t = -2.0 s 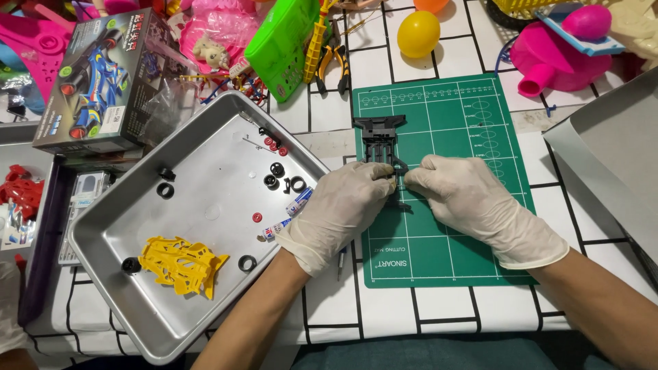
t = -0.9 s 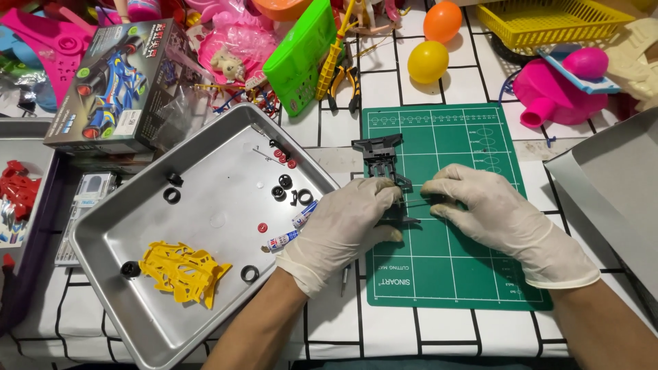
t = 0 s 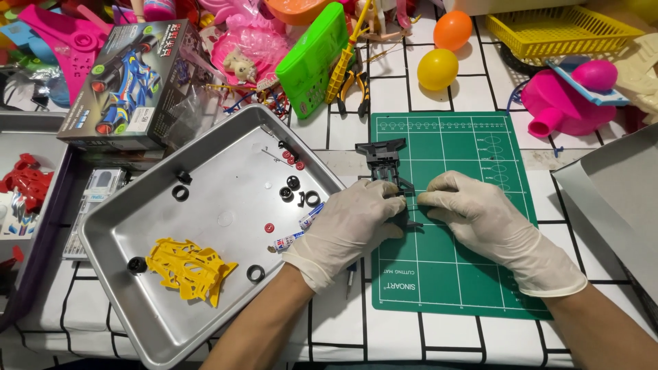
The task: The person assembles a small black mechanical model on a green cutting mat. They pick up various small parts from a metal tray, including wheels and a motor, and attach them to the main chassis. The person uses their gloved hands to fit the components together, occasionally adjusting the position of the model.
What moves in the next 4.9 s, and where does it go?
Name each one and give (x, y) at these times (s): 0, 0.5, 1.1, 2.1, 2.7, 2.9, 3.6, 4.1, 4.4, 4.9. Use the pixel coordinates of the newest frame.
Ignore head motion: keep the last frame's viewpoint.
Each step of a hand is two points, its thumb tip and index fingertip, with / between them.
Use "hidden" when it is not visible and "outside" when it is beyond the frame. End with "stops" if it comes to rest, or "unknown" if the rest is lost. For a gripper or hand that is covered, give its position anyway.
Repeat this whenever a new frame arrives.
right hand: (429, 209)/(416, 202) (434, 217)/(425, 204) (438, 219)/(427, 207) (434, 219)/(422, 207) (427, 221)/(418, 206) (425, 222)/(417, 209) (423, 224)/(417, 212) (423, 224)/(416, 214) (424, 227)/(415, 212) (426, 222)/(416, 209)

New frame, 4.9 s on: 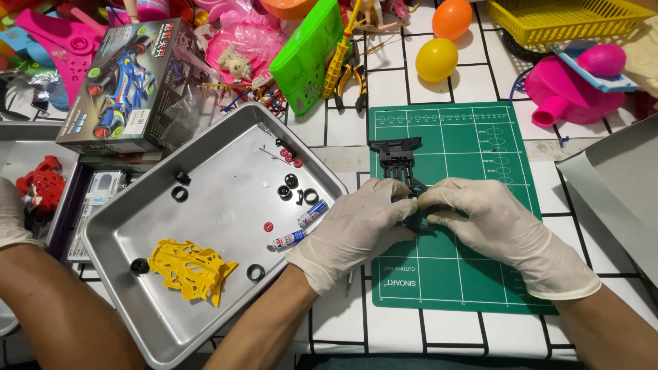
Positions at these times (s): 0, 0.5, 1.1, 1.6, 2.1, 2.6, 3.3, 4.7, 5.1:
right hand: (428, 217)/(417, 205) (424, 223)/(417, 201) (433, 224)/(428, 195) (434, 220)/(428, 197) (433, 221)/(424, 196) (433, 221)/(424, 197) (436, 225)/(427, 198) (437, 223)/(427, 201) (438, 220)/(433, 204)

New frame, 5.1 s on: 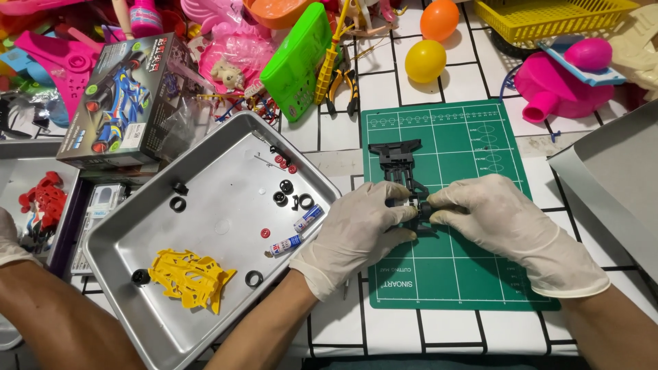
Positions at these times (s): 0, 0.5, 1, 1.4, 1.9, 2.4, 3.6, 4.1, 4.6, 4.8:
left hand: (412, 237)/(415, 212) (411, 237)/(413, 217) (412, 235)/(420, 215) (411, 236)/(416, 213) (413, 238)/(417, 211) (412, 241)/(413, 201) (409, 243)/(411, 203) (415, 248)/(413, 195) (291, 185)/(315, 157) (241, 197)/(254, 174)
right hand: (432, 220)/(427, 204) (431, 220)/(429, 220) (434, 221)/(425, 218) (432, 220)/(432, 226) (431, 221)/(433, 227) (433, 221)/(428, 220) (431, 221)/(432, 226) (441, 213)/(433, 208) (443, 192)/(435, 181) (440, 194)/(435, 182)

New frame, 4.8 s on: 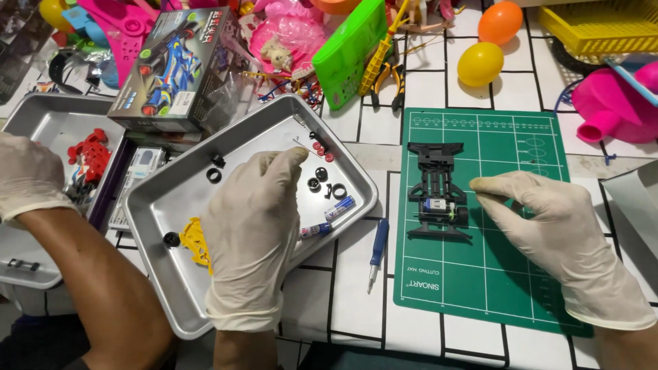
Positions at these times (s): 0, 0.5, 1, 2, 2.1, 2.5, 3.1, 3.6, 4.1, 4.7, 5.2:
black wheel hub: (314, 185) (317, 181) (320, 177) hidden hidden hidden (419, 212) (419, 213) (423, 210) hidden hidden
left hand: (282, 174)/(299, 153) (316, 196)/(314, 193) (312, 185)/(310, 170) (403, 209)/(407, 205) (404, 207)/(405, 208) (399, 208)/(410, 207) (386, 217)/(427, 206) (406, 212)/(419, 204) (423, 207)/(416, 211) (408, 214)/(416, 208) (404, 212)/(418, 206)
right hand: (480, 199)/(476, 187) (472, 203)/(466, 189) (452, 229)/(451, 191) (444, 224)/(443, 192) (444, 223)/(444, 193) (452, 219)/(451, 190) (457, 220)/(451, 196) stops

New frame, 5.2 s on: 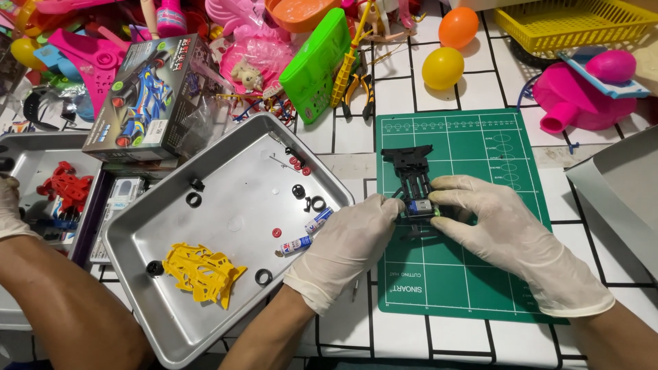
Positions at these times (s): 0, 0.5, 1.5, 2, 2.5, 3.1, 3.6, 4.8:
left hand: (382, 217)/(393, 210) (387, 221)/(392, 214) (385, 215)/(393, 218) (381, 213)/(398, 212) (389, 224)/(392, 221) (392, 222)/(388, 223) (382, 218)/(392, 217) (383, 215)/(387, 222)

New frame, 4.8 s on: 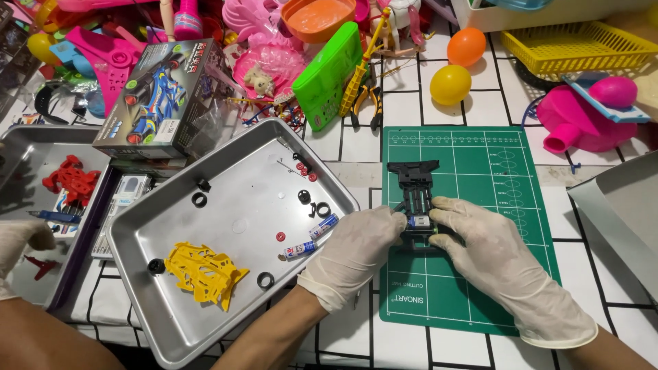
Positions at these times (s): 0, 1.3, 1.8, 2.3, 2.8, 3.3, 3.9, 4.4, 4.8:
left hand: (387, 224)/(391, 232) (389, 221)/(394, 231) (392, 223)/(395, 228) (388, 223)/(396, 225) (394, 221)/(392, 227) (400, 227)/(391, 234) (297, 212)/(310, 185) (314, 213)/(320, 213) (383, 222)/(382, 225)
right hand: (434, 240)/(431, 212) (434, 238)/(429, 212) (432, 237)/(430, 211) (448, 242)/(433, 211) (448, 240)/(443, 218) (448, 245)/(441, 221) (452, 240)/(448, 214) (444, 239)/(440, 211) (429, 246)/(427, 207)

